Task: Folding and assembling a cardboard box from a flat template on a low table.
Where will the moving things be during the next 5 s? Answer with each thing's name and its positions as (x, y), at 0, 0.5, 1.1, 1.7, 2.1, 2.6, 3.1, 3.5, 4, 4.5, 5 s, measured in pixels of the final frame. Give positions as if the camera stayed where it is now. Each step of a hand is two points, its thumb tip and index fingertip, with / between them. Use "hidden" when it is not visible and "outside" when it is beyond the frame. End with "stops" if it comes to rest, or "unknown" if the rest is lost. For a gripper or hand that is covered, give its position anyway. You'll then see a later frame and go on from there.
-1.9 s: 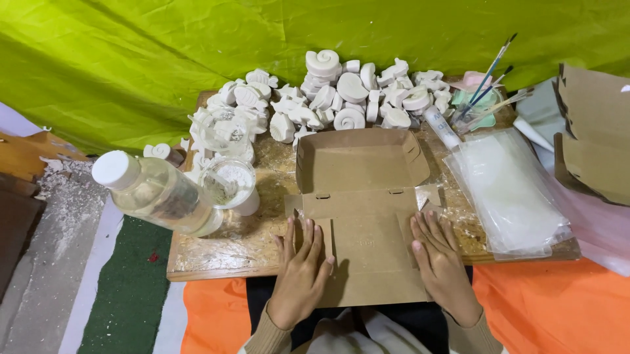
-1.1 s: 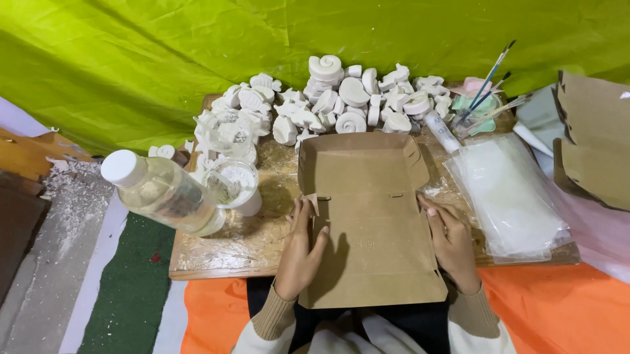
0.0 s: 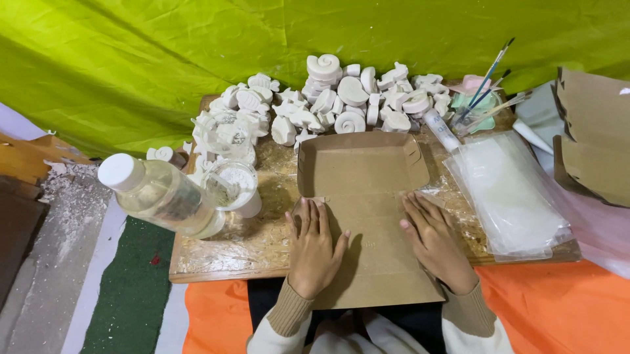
brown cardboard box template: (365, 216) (367, 216) (367, 218) (373, 197) (369, 171) (362, 165) stops
left hand: (348, 232)/(317, 204) (296, 278)/(287, 255) (314, 213)/(316, 195) (305, 199)/(319, 169) (309, 178)/(305, 146) (299, 179)/(294, 147) (313, 250)/(306, 233) (329, 256)/(327, 236) (331, 253)/(326, 240) (314, 244)/(292, 217) (306, 222)/(300, 195)
right hand: (402, 223)/(404, 196) (469, 263)/(466, 242) (425, 228)/(415, 192) (437, 206)/(430, 156) (432, 181)/(424, 135) (424, 171)/(429, 140) (428, 231)/(435, 215) (420, 243)/(420, 222) (414, 245)/(419, 225) (445, 233)/(448, 215) (432, 207)/(439, 184)

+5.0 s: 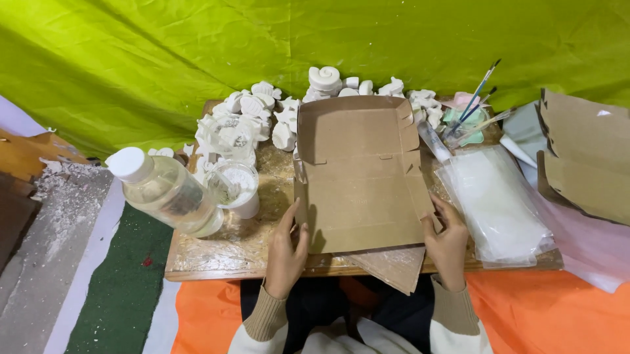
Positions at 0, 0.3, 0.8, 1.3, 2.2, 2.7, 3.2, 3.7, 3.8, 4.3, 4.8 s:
brown cardboard box template: (360, 172) (359, 191) (349, 195) (347, 198) (348, 195) (348, 196) (348, 193) (347, 193) (347, 193) (346, 190) (350, 194)
left hand: (304, 226)/(298, 201) (293, 250)/(287, 219) (393, 254)/(384, 235) (394, 248)/(397, 242) (397, 249)/(400, 232) (395, 246)/(404, 234) (398, 246)/(405, 241) (399, 247)/(404, 243) (401, 248)/(403, 245) (378, 254)/(383, 239) (342, 254)/(329, 230)
right hand: (425, 215)/(432, 193) (431, 238)/(438, 213) (408, 260)/(405, 234) (415, 278)/(421, 268) (412, 249)/(417, 249) (405, 240)/(410, 237) (406, 224)/(412, 234) (412, 222)/(415, 231) (409, 223)/(414, 231) (411, 228)/(417, 232) (405, 239)/(411, 234)

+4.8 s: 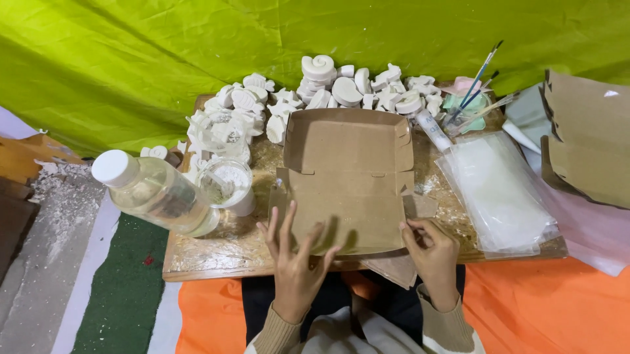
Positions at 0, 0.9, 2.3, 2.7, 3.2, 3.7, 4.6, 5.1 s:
brown cardboard box template: (345, 184) (340, 184) (368, 181) (388, 179) (394, 194) (393, 197) (396, 192) (391, 188)
left hand: (339, 246)/(324, 222) (396, 241)/(389, 232) (398, 278)/(404, 265) (366, 267)/(381, 261) (333, 260)/(344, 249) (345, 251)/(346, 244) (346, 246)/(348, 244) (355, 246)/(363, 237)
right hand: (403, 229)/(409, 224) (409, 231)/(408, 225) (443, 235)/(443, 215) (431, 252)/(435, 237) (410, 273)/(407, 266) (400, 270)/(400, 264) (399, 258)/(402, 252) (392, 256)/(396, 250)

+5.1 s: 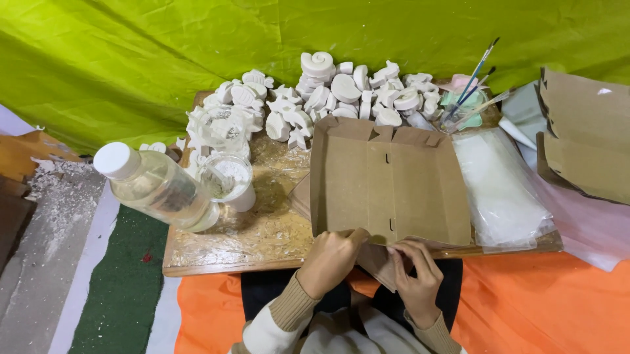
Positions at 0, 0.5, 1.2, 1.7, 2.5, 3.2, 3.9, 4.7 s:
brown cardboard box template: (388, 184) (388, 186) (388, 184) (389, 183) (389, 183) (386, 181) (382, 180) (374, 177)
left hand: (353, 242)/(361, 233) (364, 234)/(362, 232) (370, 238)/(368, 240) (370, 243)/(367, 243) (368, 246)/(366, 247) (357, 265)/(366, 240) (348, 257)/(356, 244) (346, 254)/(356, 243)
right hand: (389, 251)/(394, 245) (399, 249)/(402, 245) (391, 249)/(394, 243) (386, 253)/(389, 249) (382, 249)/(386, 245) (379, 250)/(381, 244) (379, 253)/(374, 244) (370, 251)/(364, 242)

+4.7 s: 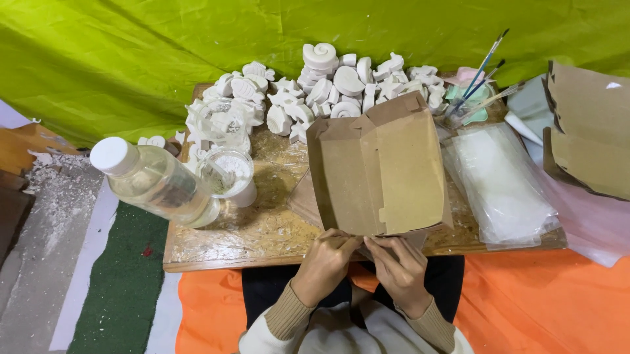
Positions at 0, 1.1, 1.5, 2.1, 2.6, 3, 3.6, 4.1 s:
brown cardboard box template: (377, 171) (374, 170) (374, 168) (383, 174) (418, 221) (419, 203) (414, 214) (410, 201)
left hand: (348, 249)/(358, 239) (360, 244)/(364, 239) (373, 245)/(377, 237) (380, 253)/(385, 243) (325, 244)/(333, 245) (341, 243)/(338, 236) (348, 244)/(343, 225) (346, 239)/(336, 204)
right hand: (372, 246)/(366, 237) (386, 247)/(406, 241) (392, 245)/(410, 245) (392, 253)/(405, 249) (365, 265)/(374, 256) (366, 251)/(363, 244) (372, 254)/(378, 250) (389, 245)/(397, 235)

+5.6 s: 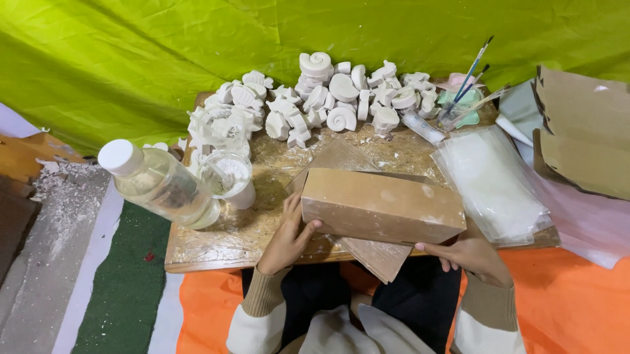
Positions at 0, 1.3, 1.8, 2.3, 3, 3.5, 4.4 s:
brown cardboard box template: (381, 205) (370, 192) (374, 197) (359, 197) (354, 187) (356, 186) (347, 185)
left hand: (320, 221)/(315, 191) (301, 203)/(291, 176) (312, 216)/(296, 184) (310, 204)/(289, 172) (330, 232)/(317, 199) (327, 227)/(319, 199) (359, 243)/(306, 199)
right hand: (427, 246)/(431, 230) (415, 232)/(418, 223) (412, 240)/(428, 218) (371, 264)/(399, 238) (392, 240)/(409, 224) (383, 236)/(382, 214) (396, 233)/(388, 219)

